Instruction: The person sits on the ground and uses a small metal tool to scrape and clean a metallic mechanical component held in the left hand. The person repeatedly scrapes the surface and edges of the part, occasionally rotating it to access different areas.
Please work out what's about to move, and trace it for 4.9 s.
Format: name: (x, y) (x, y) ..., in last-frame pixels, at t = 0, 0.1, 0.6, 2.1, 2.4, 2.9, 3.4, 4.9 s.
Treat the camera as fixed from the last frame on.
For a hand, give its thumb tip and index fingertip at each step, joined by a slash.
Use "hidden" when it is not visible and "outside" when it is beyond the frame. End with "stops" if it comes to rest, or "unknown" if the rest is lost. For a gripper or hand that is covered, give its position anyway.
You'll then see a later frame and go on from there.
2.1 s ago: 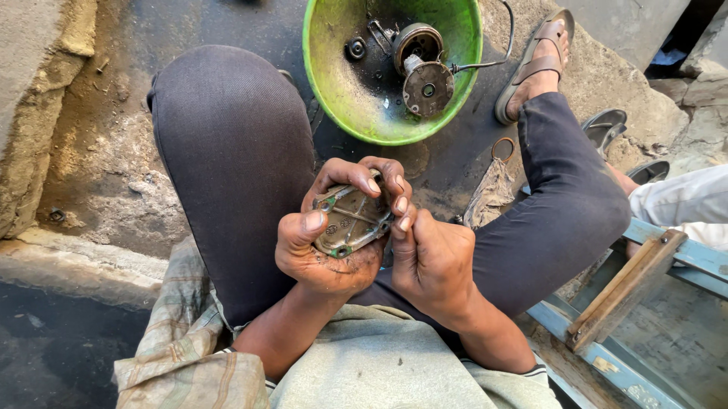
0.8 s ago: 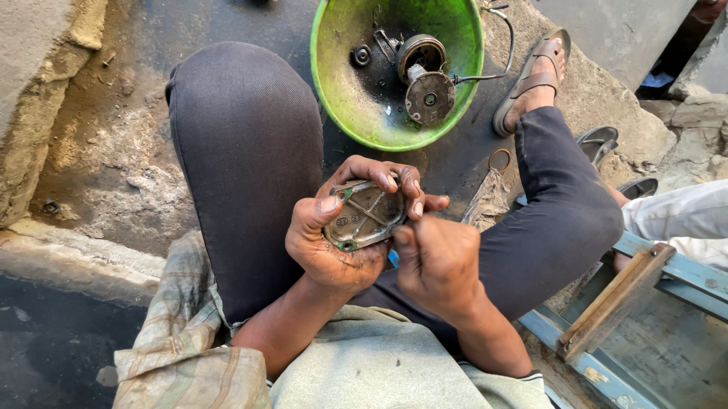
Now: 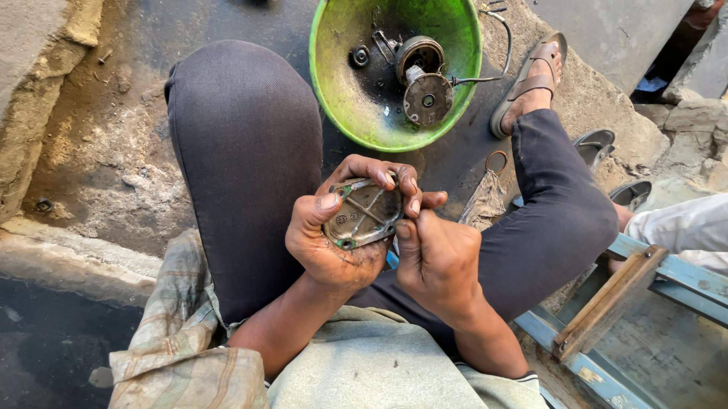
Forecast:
left hand: (326, 195)/(382, 191) (329, 198)/(382, 188) (327, 207)/(379, 190) (323, 207)/(376, 194) (325, 210)/(377, 195) (327, 211)/(376, 195) (327, 211)/(376, 194) (334, 214)/(381, 197)

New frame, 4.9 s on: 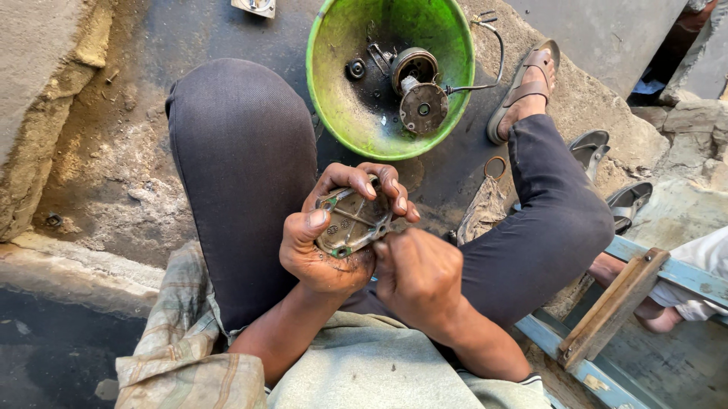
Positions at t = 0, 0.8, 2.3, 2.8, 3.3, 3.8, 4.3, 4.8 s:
ribbed metal cover plate: (353, 220) (361, 218) (356, 228) (396, 235) (409, 235) (398, 241) (396, 243) (389, 248)
small flat metal scraper blade: (394, 227) (398, 224) hidden (427, 231) (447, 255) (407, 229) (407, 228) (397, 235)
left hand: (320, 218)/(365, 201) (320, 212)/(362, 175) (315, 211)/(365, 188) (363, 250)/(392, 169) (375, 191)/(438, 179) (367, 227)/(422, 203) (370, 221)/(423, 208) (365, 229)/(415, 213)
right hand: (386, 238)/(395, 243) (413, 239)/(406, 213) (400, 240)/(411, 249) (401, 243)/(411, 217) (452, 225)/(457, 212) (411, 234)/(425, 223) (410, 235)/(423, 222) (395, 245)/(407, 231)

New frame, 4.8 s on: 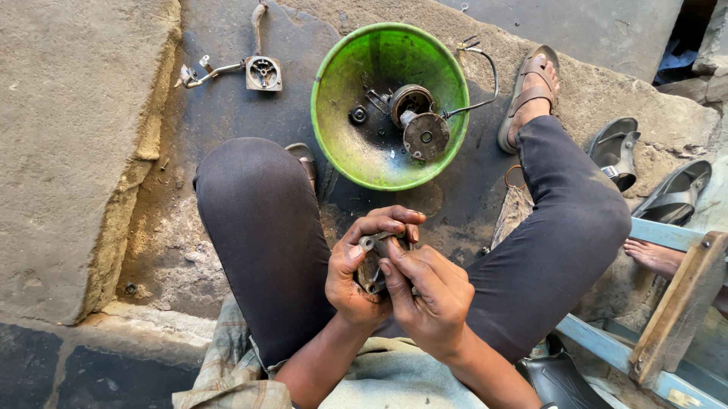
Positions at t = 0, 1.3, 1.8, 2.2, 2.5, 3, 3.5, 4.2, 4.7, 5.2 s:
ribbed metal cover plate: (377, 262) (379, 269) (376, 271) (376, 269) (375, 272) (376, 273) (376, 275) (375, 277) stops
small flat metal scraper blade: (383, 250) (396, 256) (386, 257) (387, 255) (387, 254) (385, 261) (391, 265) (389, 277) (386, 268) hidden
left hand: (353, 249)/(395, 229) (356, 256)/(399, 240) (355, 258)/(402, 238) (354, 256)/(401, 235) (354, 260)/(401, 238) (355, 258)/(402, 239) (354, 261)/(401, 243) (353, 263)/(402, 245) (349, 275)/(391, 244) (345, 264)/(403, 245)
right hand: (384, 260)/(390, 246) (400, 258)/(406, 247) (378, 265)/(394, 257) (387, 262)/(400, 256) (385, 263)/(396, 257) (381, 270)/(394, 265) (389, 264)/(402, 259) (378, 279)/(392, 267) (384, 268)/(398, 263) (383, 269)/(387, 269)

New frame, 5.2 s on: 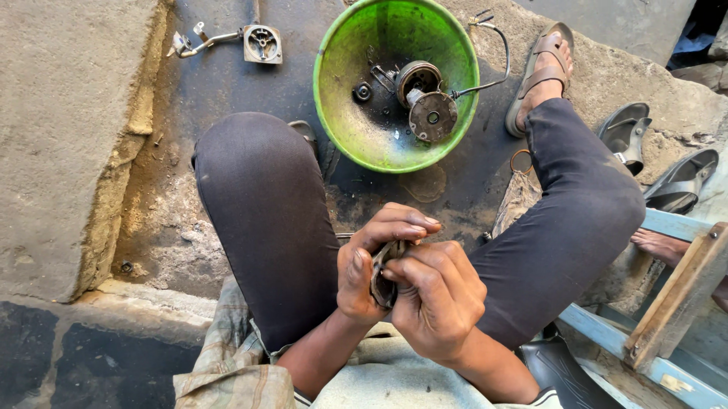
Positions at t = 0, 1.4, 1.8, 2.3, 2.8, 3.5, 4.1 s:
ribbed metal cover plate: (386, 273) (397, 253) (394, 267) stops
left hand: (357, 253)/(416, 235) (368, 294)/(404, 192) (364, 291)/(405, 190) (358, 288)/(408, 186) (346, 282)/(414, 185) (339, 252)/(417, 185) (374, 264)/(418, 197)
right hand: (395, 258)/(400, 259) (399, 259)/(406, 254) (404, 253)/(413, 247) (402, 248)/(412, 242) (410, 241)/(420, 236) (403, 257)/(412, 248) (398, 260)/(408, 255)

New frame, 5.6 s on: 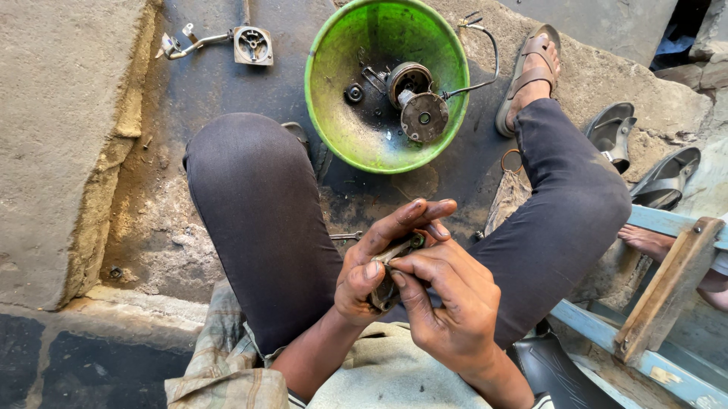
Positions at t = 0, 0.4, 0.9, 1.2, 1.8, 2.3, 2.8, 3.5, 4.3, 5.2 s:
ribbed metal cover plate: (389, 273) (390, 274) (389, 277) (388, 275) (389, 274) (390, 273) (474, 223) (409, 226) (402, 221) (401, 217)
small flat metal scraper blade: (389, 266) (391, 263) (391, 268) (388, 266) (392, 264) (393, 258) (397, 245) (406, 221) (414, 234) (413, 223)
left hand: (372, 265)/(418, 205) (376, 266)/(421, 206) (372, 271)/(418, 208) (371, 264)/(417, 205) (376, 263)/(422, 207) (376, 261)/(423, 202) (451, 186)/(537, 94) (377, 205)/(445, 122) (316, 182)/(445, 118) (365, 219)/(457, 137)
right hand: (395, 271)/(403, 264) (396, 267)/(404, 261) (397, 273)/(404, 266) (394, 272)/(401, 266) (399, 267)/(407, 262) (400, 263)/(407, 258) (491, 195)/(503, 182) (412, 225)/(424, 209) (419, 234)/(432, 215) (421, 235)/(432, 216)

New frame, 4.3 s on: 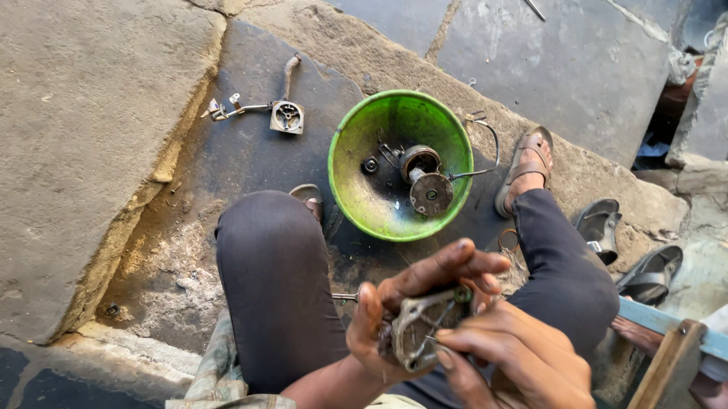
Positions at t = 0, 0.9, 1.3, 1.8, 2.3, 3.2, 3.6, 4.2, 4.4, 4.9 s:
ribbed metal cover plate: (425, 328) (427, 327) (429, 327) (431, 327) (430, 303) (419, 289) (427, 300) (411, 262) (419, 249) (436, 289)
small flat metal scraper blade: (433, 340) (432, 326) (433, 325) (431, 330) (490, 334) hidden hidden (477, 254) (488, 250) (452, 278)
left hand: (356, 285)/(464, 246) (398, 327)/(473, 263) (413, 322)/(479, 264) (412, 324)/(480, 266) (357, 251)/(435, 215) (366, 228)/(452, 245) (375, 227)/(469, 247) (360, 218)/(399, 222) (376, 216)/(409, 206) (406, 249)/(473, 251)
right hand: (437, 339)/(450, 327) (437, 337)/(449, 323) (440, 327)/(456, 317) (439, 331)/(452, 321) (504, 305)/(533, 309) (423, 304)/(430, 288) (435, 288)/(450, 279) (480, 267)/(496, 258) (489, 260)/(503, 244) (453, 278)/(475, 283)

